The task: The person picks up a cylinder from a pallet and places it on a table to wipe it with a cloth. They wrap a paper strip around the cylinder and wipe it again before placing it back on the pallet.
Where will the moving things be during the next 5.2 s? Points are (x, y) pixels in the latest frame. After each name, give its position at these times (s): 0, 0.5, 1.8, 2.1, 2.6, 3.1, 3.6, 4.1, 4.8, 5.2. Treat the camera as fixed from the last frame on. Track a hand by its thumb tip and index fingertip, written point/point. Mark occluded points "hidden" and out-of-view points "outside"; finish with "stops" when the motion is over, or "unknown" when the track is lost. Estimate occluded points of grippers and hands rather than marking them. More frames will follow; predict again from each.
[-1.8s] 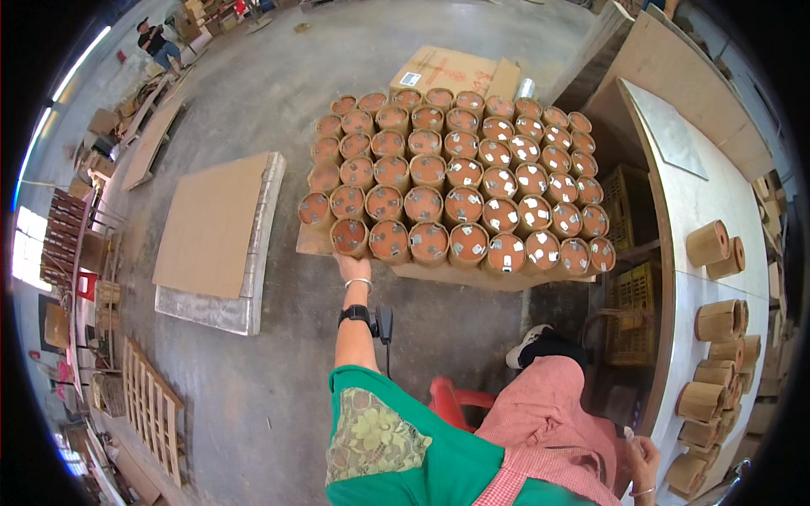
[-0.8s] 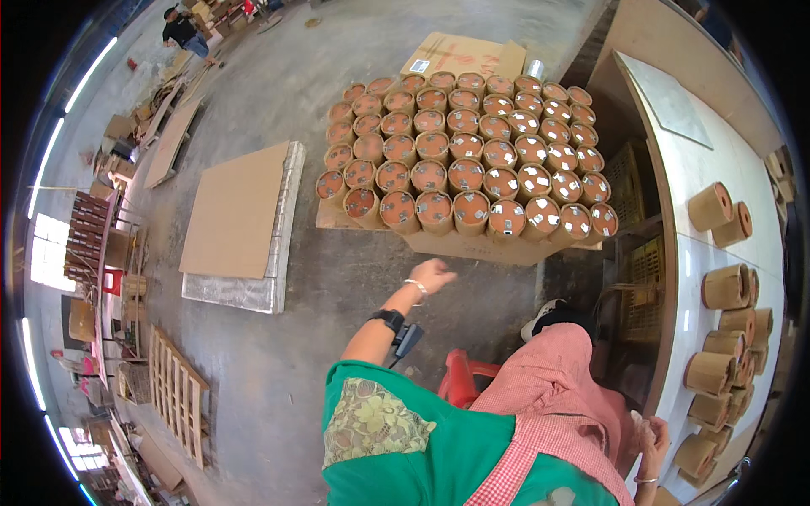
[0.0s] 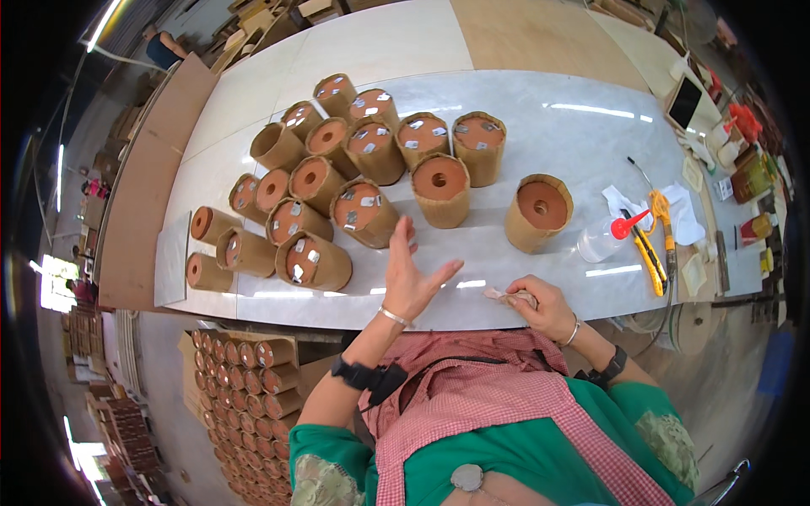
paper-wrapped brown cylinder: (442, 191) (433, 219) hidden hidden hidden hidden hidden hidden hidden (505, 272)
small beige cloth: (502, 296) (525, 285) hidden hidden hidden hidden hidden hidden hidden (471, 298)
left hand: (454, 264)/(410, 219) (460, 242)/(414, 208) unknown
right hand: (514, 300)/(515, 292) (542, 301)/(537, 281) (443, 251)/(455, 235) (472, 254)/(484, 248) (465, 270)/(476, 264) (453, 278)/(457, 265) (471, 246)/(480, 230) (449, 285)/(454, 262) (473, 269)/(478, 259) (488, 318)/(480, 307)

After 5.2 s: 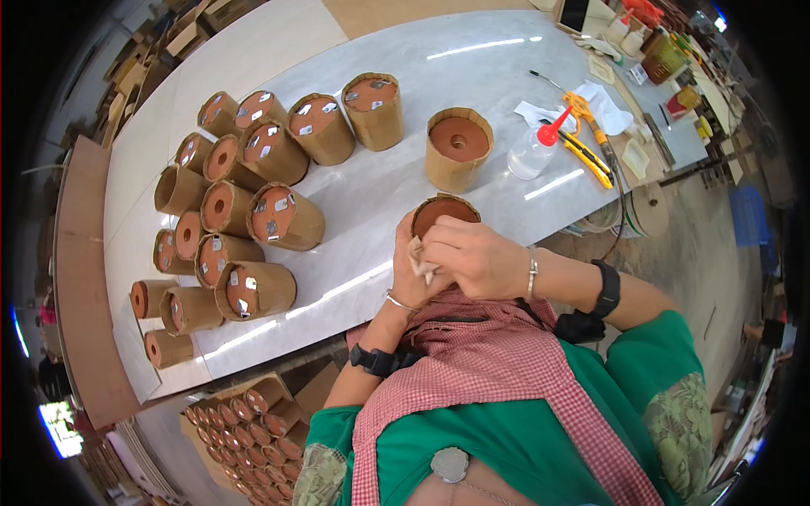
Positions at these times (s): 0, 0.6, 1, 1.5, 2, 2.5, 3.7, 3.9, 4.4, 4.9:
paper-wrapped brown cylinder: (445, 220) (444, 235) (445, 238) (446, 242) (439, 241) (437, 232) (447, 224) (448, 227) (440, 237) (442, 238)
small beige cloth: (421, 259) (489, 232) (478, 201) (468, 210) (442, 223) (445, 246) (461, 217) (460, 211) (458, 197) (453, 204)
left hand: (462, 265)/(430, 213) (471, 264)/(420, 212) (476, 261)/(419, 214) (472, 264)/(419, 217) (476, 258)/(426, 213) (469, 256)/(425, 211) (474, 250)/(418, 203) (473, 251)/(428, 204) (476, 262)/(420, 218) (476, 260)/(416, 218)
right hand: (448, 272)/(435, 264) (513, 232)/(502, 221) (476, 220)/(448, 204) (474, 212)/(462, 196) (448, 232)/(432, 226) (452, 252)/(444, 248) (465, 208)/(459, 206) (433, 194)/(425, 183) (458, 198)/(446, 190) (441, 208)/(440, 197)

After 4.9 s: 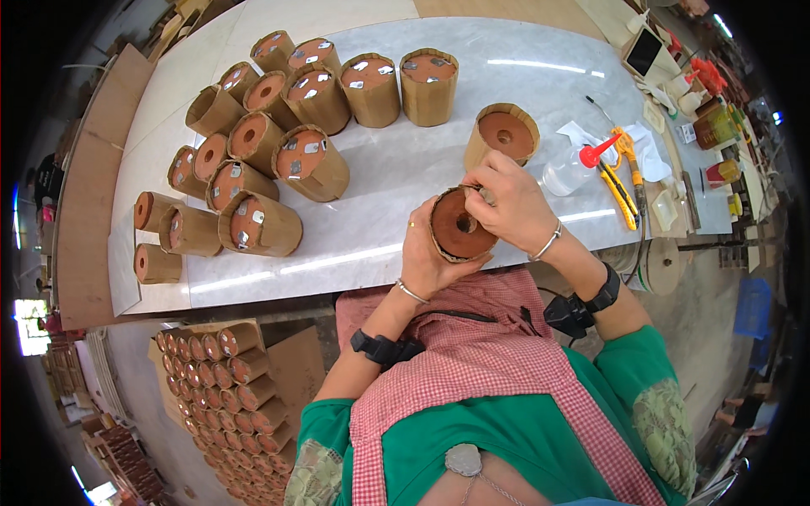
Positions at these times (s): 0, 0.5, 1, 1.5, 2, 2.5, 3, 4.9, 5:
paper-wrapped brown cylinder: (462, 225) (470, 214) (399, 219) (435, 229) (412, 231) (401, 234) (398, 234) (411, 243) (412, 241)
small beige cloth: (482, 194) hidden hidden hidden (430, 221) (415, 240) (392, 230) (386, 244) (386, 234)
left hand: (489, 257)/(442, 198) (478, 259)/(446, 201) (412, 222)/(409, 190) (442, 270)/(421, 196) (444, 266)/(396, 205) (430, 261)/(386, 208) (433, 262)/(385, 208) (439, 260)/(394, 203) (439, 260)/(393, 203)
right hand: (470, 194)/(471, 184) (493, 178)/(485, 173) (448, 207)/(440, 192) (466, 231)/(465, 215) (448, 231)/(418, 197) (414, 247)/(399, 227) (413, 239)/(397, 219) (402, 241)/(389, 232) (401, 233)/(390, 224)

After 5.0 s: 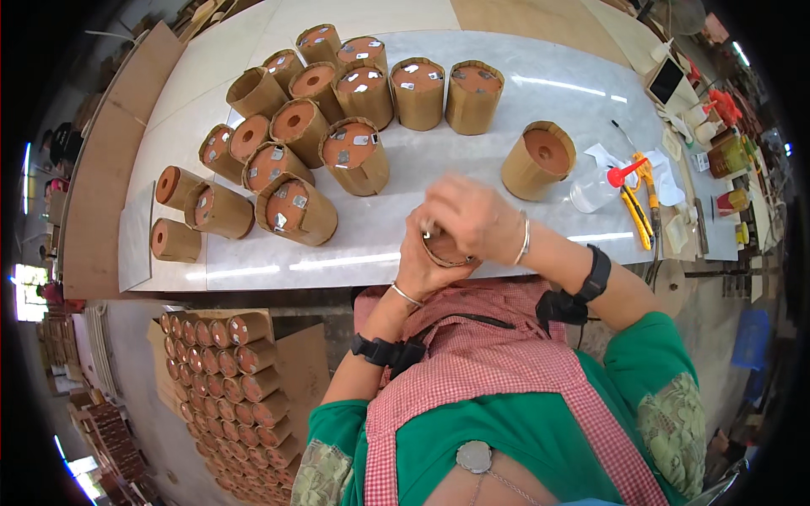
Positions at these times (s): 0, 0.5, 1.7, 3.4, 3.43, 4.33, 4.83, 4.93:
paper-wrapped brown cylinder: (448, 242) (455, 232) (451, 231) (446, 199) (449, 200) (469, 208) (427, 214) (427, 218)
small beige cloth: (430, 230) (472, 227) (454, 263) (512, 249) (511, 247) (511, 208) (519, 227) (498, 219)
left hand: (471, 263)/(433, 203) (475, 264)/(433, 204) (474, 267)/(433, 205) (417, 177)/(436, 170) (419, 177)/(438, 171) (464, 199)/(471, 192) (438, 246)/(412, 179) (433, 250)/(413, 185)
right hand: (444, 232)/(435, 221) (482, 230)/(469, 219) (468, 256)/(453, 252) (487, 265)/(507, 205) (484, 264)/(506, 202) (491, 228)/(509, 191) (513, 238)/(506, 216) (498, 234)/(492, 205)

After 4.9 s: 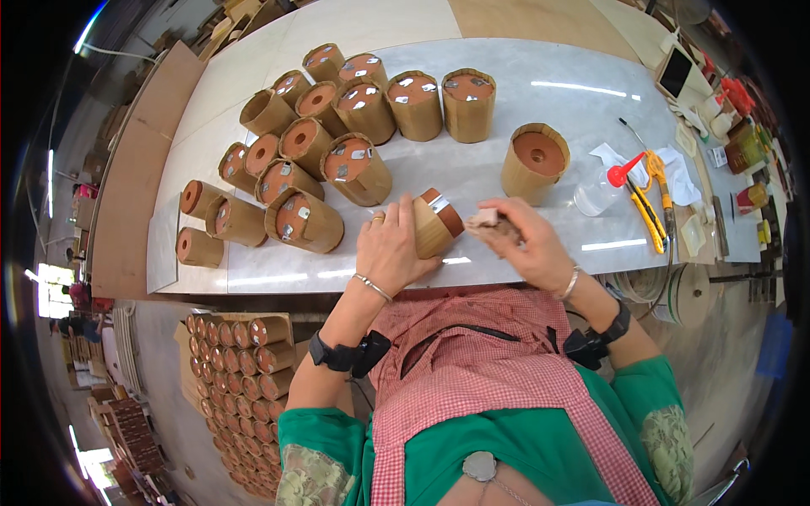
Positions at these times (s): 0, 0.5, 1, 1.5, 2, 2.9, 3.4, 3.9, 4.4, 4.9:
paper-wrapped brown cylinder: (425, 226) (433, 232) (429, 242) (446, 235) (438, 258) (426, 229) (424, 257) (426, 262) (432, 261) (439, 239)
small beige cloth: (491, 225) (419, 193) (437, 197) (448, 212) (459, 229) (490, 257) (458, 227) (507, 263) (492, 245) (521, 243)
left hand: (432, 257)/(409, 195) (435, 251)/(416, 206) (442, 247)/(422, 202) (439, 269)/(420, 216) (440, 290)/(426, 233) (437, 257)/(414, 208) (433, 280)/(429, 260) (427, 300)/(414, 276) (438, 304)/(434, 279) (437, 264)/(394, 236)
right hand: (491, 240)/(484, 211) (419, 186)/(412, 188) (441, 192)/(440, 193) (458, 219)/(446, 198) (431, 208)/(437, 224) (479, 205)/(464, 201) (425, 197)/(440, 203) (466, 216)/(472, 225) (453, 208)/(465, 214) (494, 215)/(490, 206)

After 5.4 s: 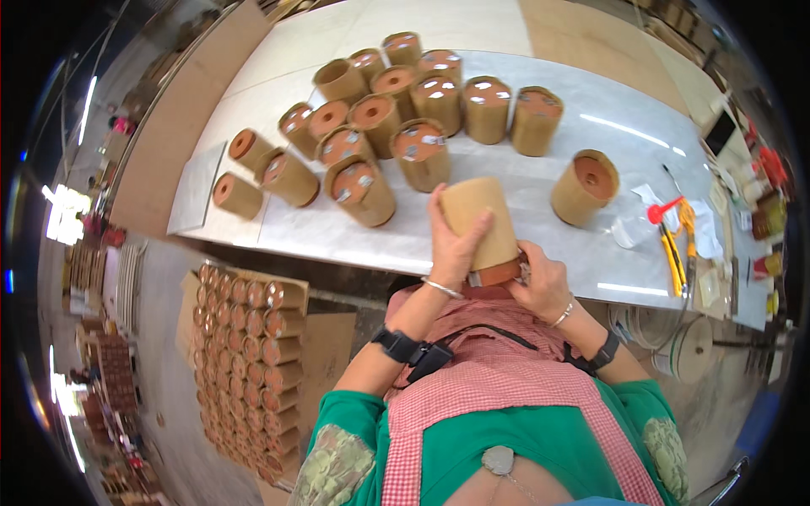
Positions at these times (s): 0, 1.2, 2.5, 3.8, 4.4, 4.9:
paper-wrapped brown cylinder: (481, 230) (481, 219) (483, 252) (619, 311) hidden hidden
small beige cloth: (523, 271) (534, 279) (516, 229) hidden hidden hidden
left hand: (489, 214)/(447, 187) (492, 231)/(459, 191) (478, 279)/(480, 223) (598, 315)/(632, 270) (602, 254)/(593, 199) (582, 296)/(595, 256)
right hand: (508, 276)/(518, 242) (521, 272)/(523, 243) (517, 223)/(516, 212) (632, 262)/(617, 260) (630, 246)/(657, 225) (592, 240)/(599, 238)

